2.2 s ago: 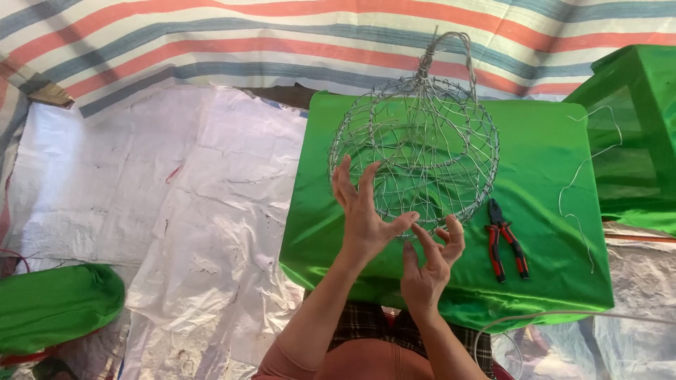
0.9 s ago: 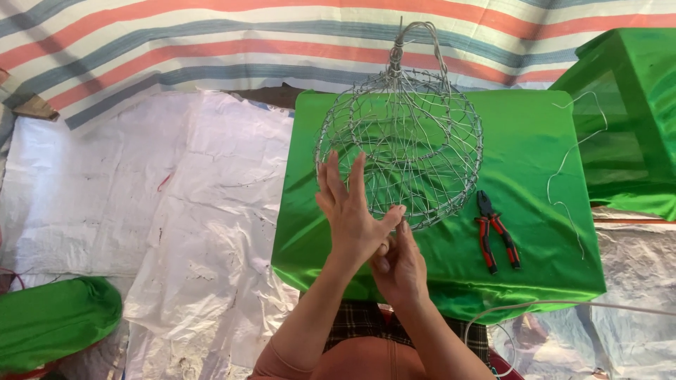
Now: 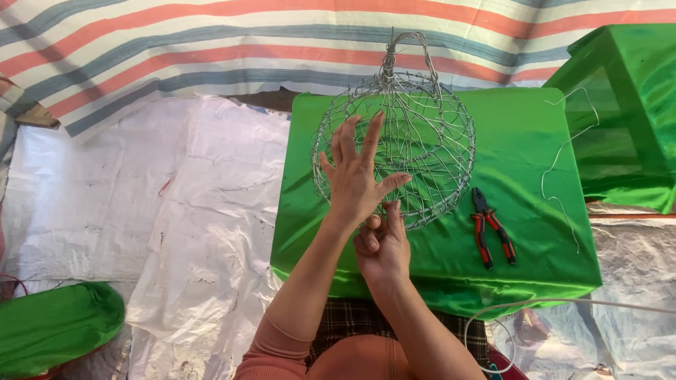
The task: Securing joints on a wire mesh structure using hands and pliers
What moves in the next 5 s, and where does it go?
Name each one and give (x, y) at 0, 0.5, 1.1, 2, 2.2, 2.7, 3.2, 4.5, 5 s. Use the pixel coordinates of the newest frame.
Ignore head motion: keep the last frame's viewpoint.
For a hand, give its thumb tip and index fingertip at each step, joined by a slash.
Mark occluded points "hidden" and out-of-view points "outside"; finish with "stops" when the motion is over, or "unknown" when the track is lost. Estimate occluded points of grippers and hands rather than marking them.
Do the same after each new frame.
left hand: (416, 176)/(380, 115) (413, 171)/(378, 113) (416, 172)/(380, 114) (412, 164)/(380, 115) (407, 162)/(379, 116) (409, 163)/(374, 114) (416, 177)/(376, 118) (409, 171)/(376, 118) (404, 168)/(375, 118)
right hand: (403, 204)/(389, 208) (387, 228)/(394, 214) (396, 219)/(409, 204) (399, 197)/(390, 213) (398, 195)/(390, 214) (390, 224)/(417, 195) (399, 234)/(404, 218) (402, 204)/(387, 204) (398, 197)/(386, 209)

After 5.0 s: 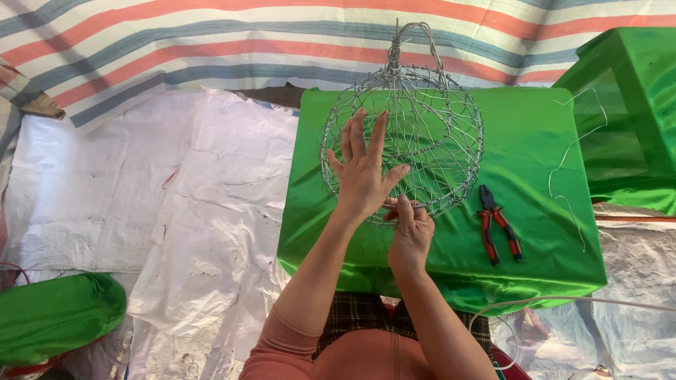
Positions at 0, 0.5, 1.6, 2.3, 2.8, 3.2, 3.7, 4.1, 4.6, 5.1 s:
left hand: (409, 165)/(382, 115) (390, 159)/(378, 120) (381, 154)/(377, 121) (379, 183)/(381, 174) (371, 178)/(362, 157) (375, 184)/(359, 156) (400, 176)/(375, 136) (410, 172)/(383, 126) stops
right hand: (403, 194)/(390, 205) (404, 197)/(386, 203) (404, 203)/(391, 199) (378, 220)/(389, 201) (408, 244)/(414, 222) (414, 199)/(430, 186) (415, 196)/(430, 185) (437, 204)/(444, 196) (412, 218)/(433, 209) (401, 221)/(416, 211)

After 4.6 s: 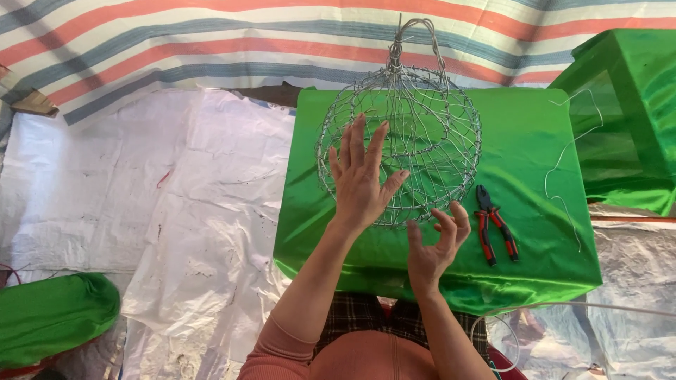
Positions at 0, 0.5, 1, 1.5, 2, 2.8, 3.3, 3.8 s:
left hand: (408, 171)/(384, 124) (409, 169)/(385, 124) (410, 146)/(369, 100) (418, 70)/(411, 66) (419, 71)/(405, 59) (404, 188)/(405, 179) (410, 200)/(413, 181) (402, 201)/(405, 187)
right hand: (411, 217)/(432, 207) (400, 220)/(415, 210) (403, 219)/(417, 210) (409, 223)/(424, 212) (439, 208)/(462, 194) (396, 199)/(423, 190) (404, 199)/(417, 192) (415, 200)/(439, 192)

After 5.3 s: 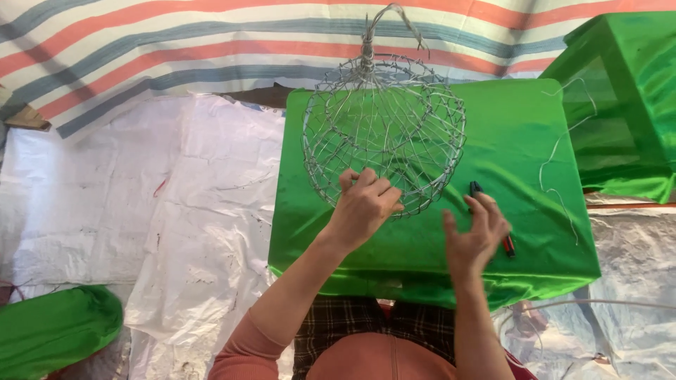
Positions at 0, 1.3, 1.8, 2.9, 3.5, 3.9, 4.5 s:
red and black pliers: (488, 216) (450, 256) (427, 241) (411, 226) (412, 224) (416, 226) (421, 241)
left hand: (404, 204)/(391, 199) (392, 203)/(398, 185) (387, 202)/(395, 183) (401, 211)/(405, 185) (406, 214)/(405, 185) (408, 214)/(406, 187) (395, 210)/(406, 182)
right hand: (442, 211)/(464, 197) (465, 257)/(451, 235) (418, 269)/(421, 238) (397, 235)/(407, 230) (404, 229)/(433, 217) (412, 233)/(429, 217) (407, 262)/(410, 254)

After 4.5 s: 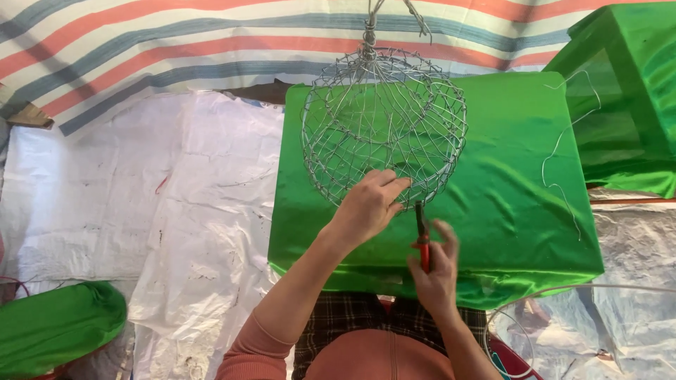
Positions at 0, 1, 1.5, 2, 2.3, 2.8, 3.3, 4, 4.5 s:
red and black pliers: (423, 239) (399, 242) (401, 235) (404, 233) (404, 233) (406, 233) (407, 235) (398, 246) (396, 257)
left hand: (396, 207)/(408, 179) (407, 220)/(405, 182) (414, 218)/(406, 180) (413, 218)/(405, 182) (417, 216)/(406, 184) (418, 214)/(406, 185) (418, 213)/(405, 185) (413, 201)/(405, 184) (407, 196)/(402, 185)
right hand: (408, 260)/(412, 252) (393, 280)/(385, 250) (383, 272)/(392, 257) (375, 255)/(381, 250) (376, 255)/(378, 253) (382, 248)/(392, 236) (386, 243)/(381, 254) (382, 268)/(387, 251) (389, 295)/(387, 269)

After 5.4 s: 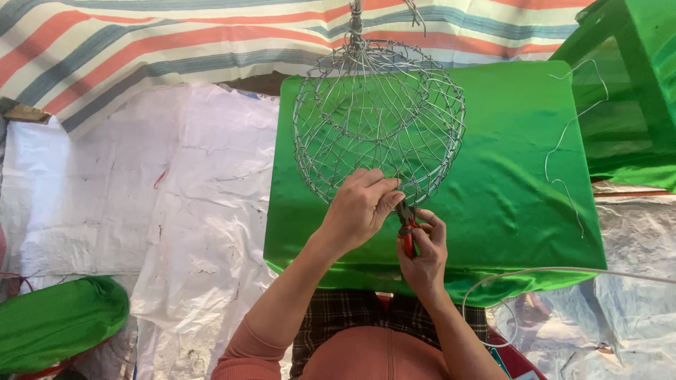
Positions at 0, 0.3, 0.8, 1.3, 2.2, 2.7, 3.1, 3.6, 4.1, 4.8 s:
red and black pliers: (408, 227) (406, 226) (407, 226) (409, 229) (410, 246) (399, 254) (394, 240) stops
left hand: (403, 193)/(398, 186) (398, 215)/(392, 187) (404, 219)/(395, 185) (406, 218)/(395, 171) (389, 209)/(401, 174) (384, 203)/(388, 184) (388, 201)/(395, 187) (386, 202)/(394, 190) (388, 199)/(398, 186) (384, 193)/(398, 182)
right hand: (401, 236)/(400, 232) (400, 233)/(399, 232) (398, 234)/(400, 231) (399, 238)/(413, 218) (393, 276)/(399, 240) (402, 288)/(386, 242) (382, 270)/(392, 251) (377, 276)/(382, 259) (378, 268)/(383, 265) (382, 269)/(382, 265)

